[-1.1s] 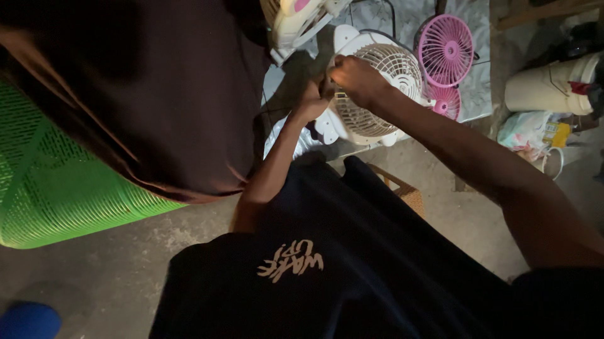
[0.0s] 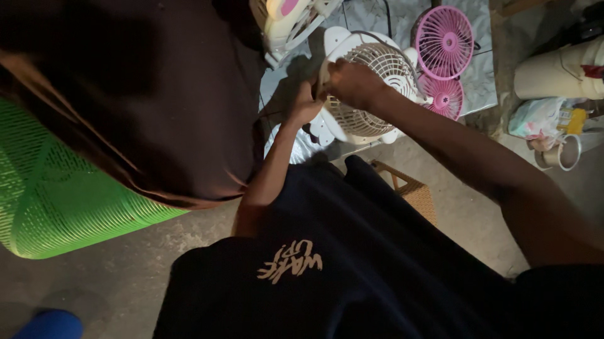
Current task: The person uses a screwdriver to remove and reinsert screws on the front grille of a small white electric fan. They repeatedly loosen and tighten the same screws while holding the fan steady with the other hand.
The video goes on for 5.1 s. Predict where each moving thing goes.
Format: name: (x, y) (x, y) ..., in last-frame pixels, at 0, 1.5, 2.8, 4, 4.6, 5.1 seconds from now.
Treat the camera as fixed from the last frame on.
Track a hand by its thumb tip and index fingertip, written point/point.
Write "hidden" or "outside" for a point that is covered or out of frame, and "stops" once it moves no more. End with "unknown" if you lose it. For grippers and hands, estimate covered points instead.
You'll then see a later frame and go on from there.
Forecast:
small white electric fan: (368, 88) (347, 97) (343, 116) (342, 114) (370, 111) (375, 114)
yellow-handled screwdriver: (327, 87) (442, 56) (422, 120) (361, 165) (354, 167) (343, 169)
left hand: (325, 93)/(317, 80) (308, 96)/(309, 74) (328, 64)/(314, 64) (335, 52)/(326, 51) (362, 67)/(347, 65) (377, 65)/(360, 60)
right hand: (331, 91)/(330, 92) (454, 60)/(447, 64) (427, 125)/(425, 122) (357, 174)/(358, 169) (349, 181)/(356, 171) (348, 171)/(341, 181)

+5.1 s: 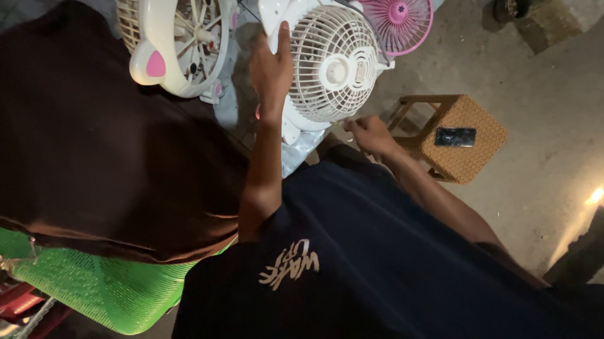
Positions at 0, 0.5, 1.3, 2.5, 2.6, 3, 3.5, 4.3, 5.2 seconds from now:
small white electric fan: (326, 64) (329, 64) (330, 66) (320, 57) (317, 55) (308, 57) (302, 69) (302, 57) (302, 57)
yellow-handled screwdriver: (345, 124) (339, 131) (341, 134) (341, 121) (338, 120) (341, 108) (354, 115) (390, 79) (384, 60)
left hand: (284, 26)/(276, 28) (293, 25)/(285, 26) (292, 28)/(282, 27) (277, 24)/(269, 27) (273, 22)/(262, 26) (256, 24)/(253, 20) (246, 48)/(254, 51) (289, 131)/(288, 131) (255, 126)/(258, 124)
right hand: (350, 124)/(352, 136) (344, 125)/(352, 137) (344, 129)/(345, 128) (343, 116)/(337, 128) (343, 115)/(335, 129) (338, 120)/(341, 119) (356, 124)/(367, 137) (368, 88)/(370, 87) (365, 76)/(365, 75)

